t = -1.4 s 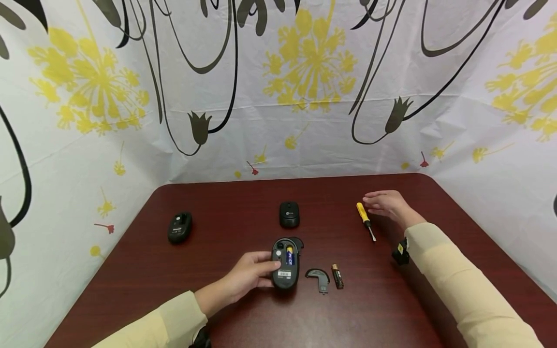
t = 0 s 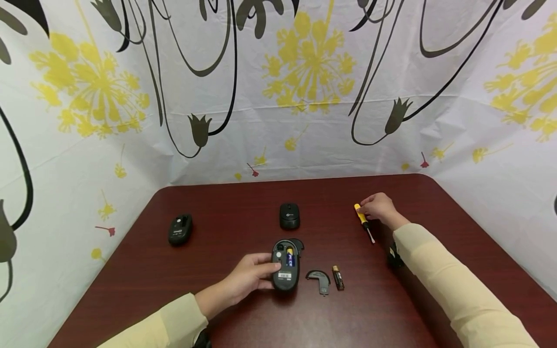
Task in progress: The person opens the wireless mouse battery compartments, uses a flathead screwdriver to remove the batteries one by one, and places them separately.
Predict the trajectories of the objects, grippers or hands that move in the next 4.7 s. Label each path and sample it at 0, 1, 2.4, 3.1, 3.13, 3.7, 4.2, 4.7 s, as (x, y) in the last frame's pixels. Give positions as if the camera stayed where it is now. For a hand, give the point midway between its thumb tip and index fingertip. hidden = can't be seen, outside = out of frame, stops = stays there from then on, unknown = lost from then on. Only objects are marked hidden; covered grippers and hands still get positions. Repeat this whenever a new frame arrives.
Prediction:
yellow-handled flathead screwdriver: (363, 219) (362, 214) (325, 210) (304, 223) (303, 224) (294, 242) (295, 235) (300, 221)
right hand: (365, 209) (364, 201) (334, 192) (313, 209) (312, 211) (297, 239) (295, 229) (304, 209)

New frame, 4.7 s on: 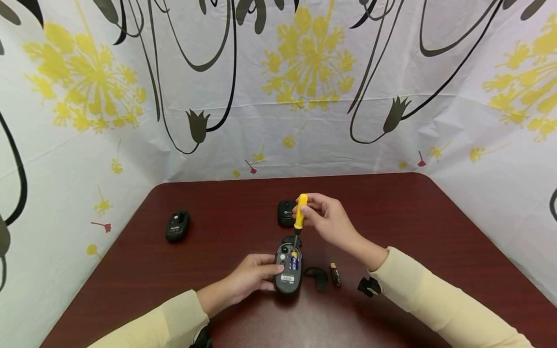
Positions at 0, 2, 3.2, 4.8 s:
yellow-handled flathead screwdriver: (299, 217) (302, 222) (322, 199) (356, 212)
right hand: (303, 206) (310, 212) (333, 184) (359, 202)

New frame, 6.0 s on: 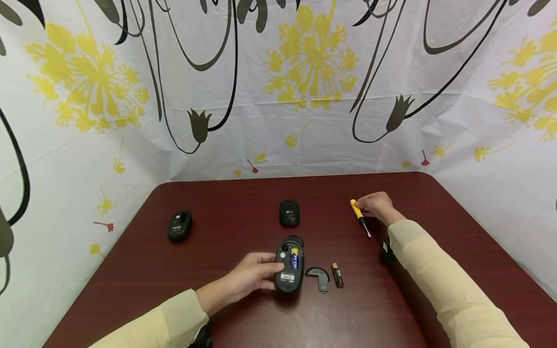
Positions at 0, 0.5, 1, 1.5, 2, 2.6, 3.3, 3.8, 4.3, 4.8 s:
blue and yellow battery: (294, 258) (293, 258) (294, 258) (295, 258) (296, 258) (296, 261) (296, 263) (296, 252) (307, 226) (311, 232)
right hand: (361, 203) (362, 199) (345, 202) (322, 220) (307, 242) (302, 254) (300, 257) (302, 242) (310, 218) (315, 223)

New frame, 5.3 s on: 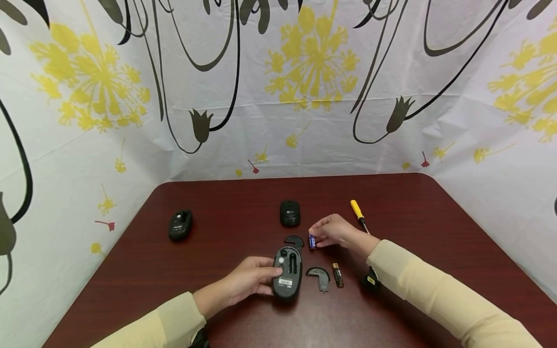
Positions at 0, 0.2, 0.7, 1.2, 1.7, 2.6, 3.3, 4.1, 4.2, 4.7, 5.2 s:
left hand: (288, 270) (287, 272) (287, 279) (287, 278) (283, 277) (283, 276) (275, 237) (285, 214) (286, 215) stops
right hand: (316, 231) (315, 234) (314, 235) (314, 236) (314, 236) (315, 235) (315, 215) (303, 212) stops

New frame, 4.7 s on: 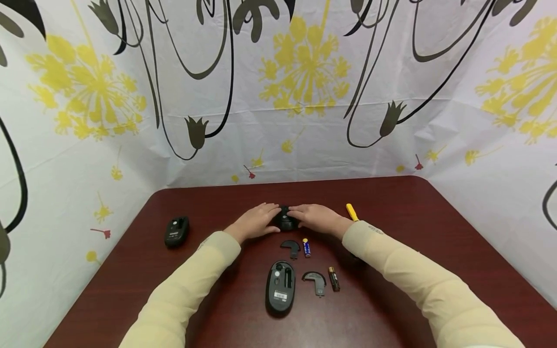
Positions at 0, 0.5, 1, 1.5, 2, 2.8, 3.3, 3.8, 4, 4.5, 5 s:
black wireless mouse with logo: (286, 218) (285, 218) (285, 218) (284, 217) (285, 215) (284, 207) (284, 213) (286, 219) (287, 221) (286, 227) (285, 231)
curved black battery cover: hidden hidden hidden hidden hidden hidden (289, 201) (289, 204) (289, 206) (288, 211) (288, 215)
left hand: (285, 220) (286, 220) (286, 220) (286, 218) (286, 216) (286, 207) (287, 205) (285, 206) (285, 209) (288, 223) (287, 226)
right hand: (298, 221) (299, 219) (297, 220) (298, 219) (298, 216) (299, 206) (296, 206) (299, 206) (300, 207) (300, 213) (300, 218)

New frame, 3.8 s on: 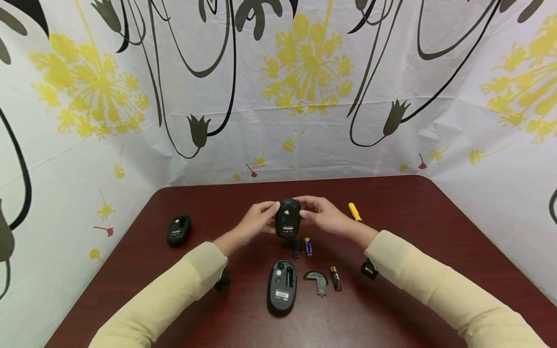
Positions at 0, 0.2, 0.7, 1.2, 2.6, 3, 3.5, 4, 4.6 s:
black wireless mouse with logo: (288, 218) (289, 220) (288, 226) (287, 231) (288, 237) (288, 239) (287, 239) stops
curved black battery cover: (291, 203) (291, 205) (290, 210) (290, 214) (291, 221) (291, 223) (289, 219) (288, 214) (297, 200)
left hand: (287, 205) (287, 209) (290, 222) (289, 225) (290, 232) (290, 234) (289, 234) stops
right hand: (301, 205) (302, 206) (302, 213) (302, 217) (292, 222) (292, 222) (291, 220) (289, 216) (299, 199)

